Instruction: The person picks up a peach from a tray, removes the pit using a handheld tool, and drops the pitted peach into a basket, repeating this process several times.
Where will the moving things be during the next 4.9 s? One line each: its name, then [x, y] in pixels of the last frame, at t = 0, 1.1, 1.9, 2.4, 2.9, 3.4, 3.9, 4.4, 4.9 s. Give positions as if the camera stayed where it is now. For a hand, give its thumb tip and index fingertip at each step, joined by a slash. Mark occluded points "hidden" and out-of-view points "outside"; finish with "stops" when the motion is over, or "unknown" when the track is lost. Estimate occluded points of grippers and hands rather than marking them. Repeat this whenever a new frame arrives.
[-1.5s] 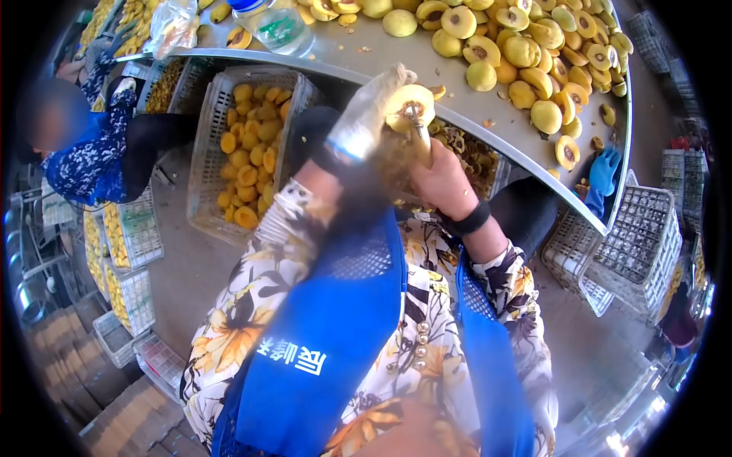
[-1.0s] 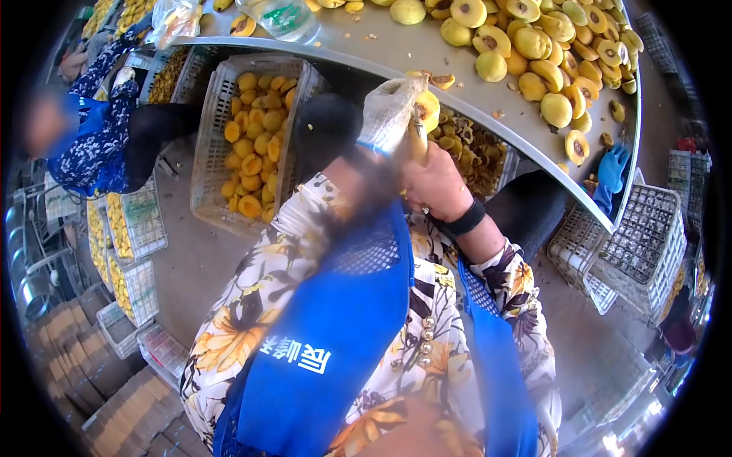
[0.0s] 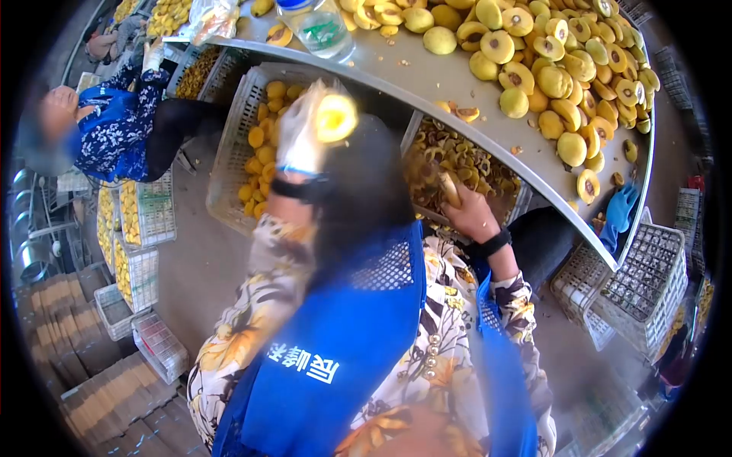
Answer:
wooden-handled pitting tool: [447, 187] [466, 139] [462, 158] [449, 162] [446, 168] [443, 171] [439, 183] [451, 186] [526, 131]
yellow peach half: [439, 40] [454, 115] [461, 135] [462, 138] [461, 144] [458, 147] [345, 113] hidden hidden
yellow peach half: [496, 47] [496, 47] [496, 47] [496, 47] [496, 47] [496, 47] [496, 47] [496, 47] [493, 102]
left hand: [322, 91]/[334, 97] [435, 77]/[462, 95] [460, 103]/[473, 117] [459, 108]/[462, 112] [460, 111]/[463, 119] [462, 117]/[465, 124] [336, 83]/[355, 96] [503, 52]/[480, 25] [500, 118]/[509, 93]
right hand: [445, 203]/[454, 200] [453, 159]/[467, 154] [454, 183]/[464, 175] [437, 181]/[439, 178] [431, 189]/[431, 184] [426, 197]/[426, 191] [429, 206]/[430, 198] [450, 203]/[457, 198] [514, 138]/[504, 127]

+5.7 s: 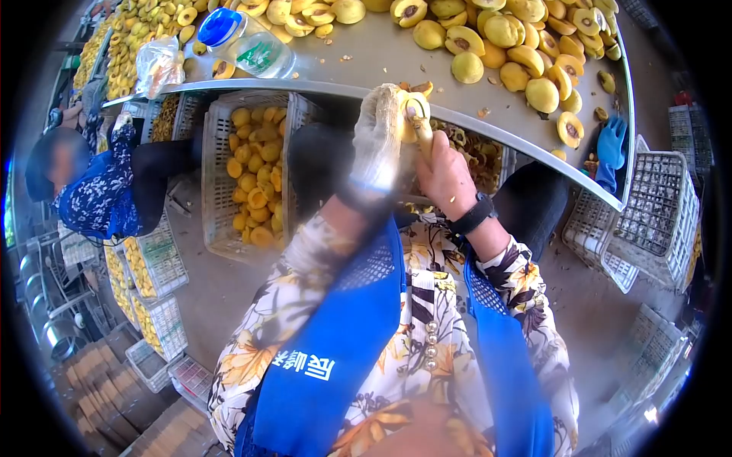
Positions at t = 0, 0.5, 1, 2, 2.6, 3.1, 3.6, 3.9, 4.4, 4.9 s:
wooden-handled pitting tool: [423, 134] [415, 149] [412, 152] [400, 157] [397, 159] [394, 162] [394, 163] [400, 156] [440, 174] [433, 162]
yellow peach half: [413, 115] [411, 133] [406, 121] [406, 130] [406, 123] [407, 130] [412, 129] [407, 126] [389, 113] [299, 125]
left hand: [388, 99]/[402, 92] [408, 106]/[418, 106] [400, 114]/[397, 101] [392, 106]/[397, 106] [395, 113]/[394, 98] [394, 95]/[400, 106] [398, 106]/[406, 107] [389, 97]/[404, 101] [358, 95]/[376, 96] [270, 116]/[306, 116]
right hand: [417, 158]/[432, 150] [416, 179]/[423, 164] [397, 178]/[396, 176] [387, 186]/[389, 182] [384, 185]/[382, 180] [385, 188]/[381, 186] [385, 191]/[381, 183] [390, 180]/[397, 173] [434, 183]/[442, 177] [421, 181]/[424, 178]

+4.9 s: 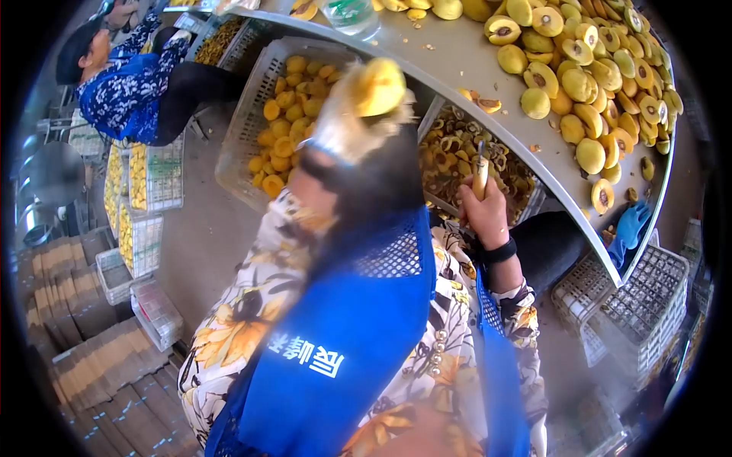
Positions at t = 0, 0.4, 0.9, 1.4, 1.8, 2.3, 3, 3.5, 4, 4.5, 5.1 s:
wooden-handled pitting tool: [480, 175] [475, 180] [520, 190] [516, 133] [490, 154] [474, 171] [473, 169] [492, 169] [484, 180] [571, 179] [500, 154]
yellow peach half: [512, 59] [512, 59] [509, 69] [480, 128] [482, 135] [470, 143] [483, 147] [444, 97] hidden hidden hidden
yellow peach half: [540, 79] [540, 79] [540, 79] [540, 79] [540, 79] [540, 79] [540, 79] [540, 79] [540, 79] [541, 113] [488, 122]
left hand: [355, 67]/[390, 82] [411, 42]/[403, 31] [530, 67]/[523, 53] [479, 88]/[499, 102] [479, 94]/[492, 108] [504, 120]/[494, 134] [490, 120]/[489, 126] [432, 69]/[451, 86] [526, 57]/[525, 40] [547, 116]/[554, 103] [479, 85]/[503, 103]
right hand: [464, 187]/[466, 186] [464, 190]/[472, 178] [502, 196]/[510, 187] [493, 134]/[502, 131] [477, 171]/[491, 170] [461, 183]/[470, 177] [451, 191]/[451, 185] [470, 188]/[468, 184] [475, 193]/[483, 184] [548, 176]/[565, 169] [485, 165]/[496, 161]

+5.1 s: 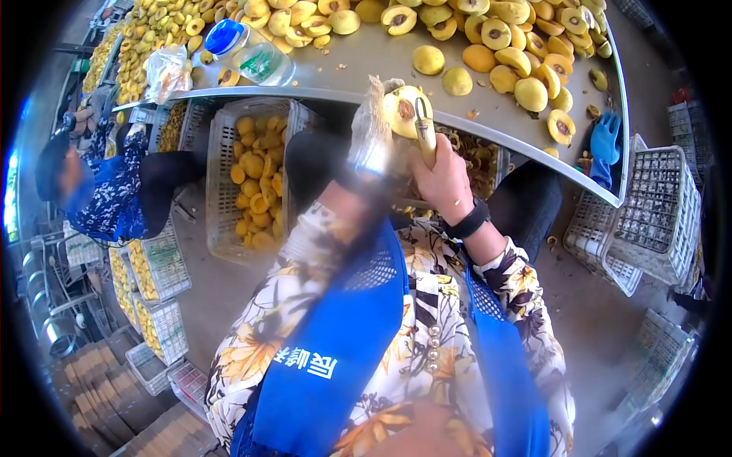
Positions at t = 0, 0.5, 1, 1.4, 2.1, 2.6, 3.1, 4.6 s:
wooden-handled pitting tool: [426, 135] [432, 148] [421, 165] [422, 159] [417, 167] [408, 163] [439, 120] [436, 122]
yellow peach half: [406, 111] [425, 129] [413, 143] [423, 134] [429, 141] [415, 131] [408, 134] hidden
yellow peach half: [428, 59] [428, 59] [428, 59] [428, 59] [428, 59] [428, 59] [428, 59] [400, 93]
left hand: [372, 84]/[407, 88] [396, 93]/[424, 102] [425, 116]/[431, 124] [412, 107]/[421, 113] [424, 121]/[426, 119] [405, 105]/[418, 114] [395, 115]/[407, 113] [373, 58]/[397, 69]
right hand: [414, 152]/[427, 143] [426, 172]/[440, 166] [420, 188]/[424, 176] [411, 181]/[412, 175] [404, 187]/[405, 183] [393, 191]/[392, 186] [419, 134]/[433, 130] [426, 143]/[435, 135]

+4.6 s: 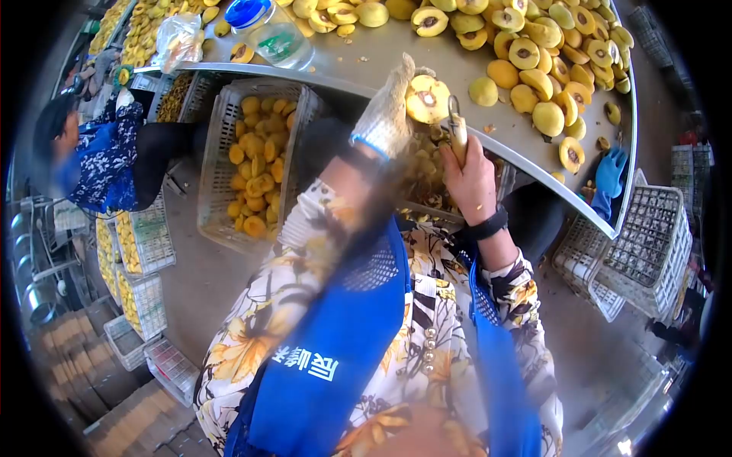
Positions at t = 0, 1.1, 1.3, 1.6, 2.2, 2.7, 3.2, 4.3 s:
wooden-handled pitting tool: [459, 135] [450, 155] [449, 156] [436, 166] [432, 169] [428, 176] [426, 172] [458, 188]
yellow peach half: [427, 99] [433, 125] [443, 131] [438, 142] [440, 143] [437, 148] [431, 142] hidden
left hand: [407, 59]/[429, 74] [421, 100]/[436, 102] [430, 106]/[443, 105] [446, 115]/[450, 126] [440, 118]/[443, 128] [438, 124]/[441, 129] [425, 114]/[434, 127] [502, 104]/[502, 85]
right hand: [446, 154]/[455, 147] [440, 168]/[454, 168] [439, 173]/[452, 171] [430, 187]/[440, 182] [420, 192]/[420, 191] [416, 198]/[419, 194] [412, 198]/[414, 193] [447, 201]/[455, 199]

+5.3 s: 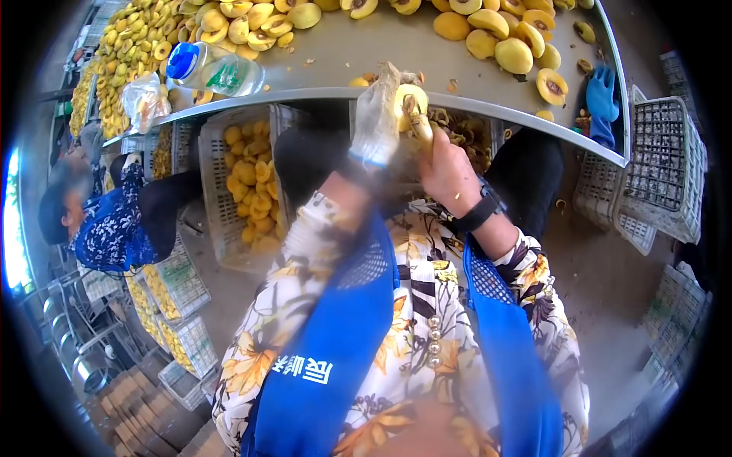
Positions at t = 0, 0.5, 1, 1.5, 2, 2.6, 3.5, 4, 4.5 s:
wooden-handled pitting tool: [421, 128] [403, 147] [399, 152] [407, 165] [430, 148] hidden hidden [418, 148] [419, 156]
greenish-yellow peach half: [411, 106] [398, 112] [407, 126] [233, 133] hidden hidden hidden hidden hidden
yellow peach half: hidden hidden hidden hidden outside [411, 91] [414, 154] [382, 139] [408, 142]
left hand: [395, 70]/[418, 83] [384, 88]/[395, 85] [400, 92]/[418, 105] [242, 124]/[227, 126] outside [369, 85]/[382, 64] [395, 138]/[410, 127] [361, 115]/[377, 104] [378, 117]/[395, 109]
right hand: [422, 157]/[433, 149] [398, 165]/[401, 153] [388, 184]/[389, 178] [410, 181]/[416, 176] [431, 164]/[436, 156] [431, 93]/[422, 93] [417, 158]/[425, 143] [415, 170]/[430, 157] [416, 178]/[428, 169]

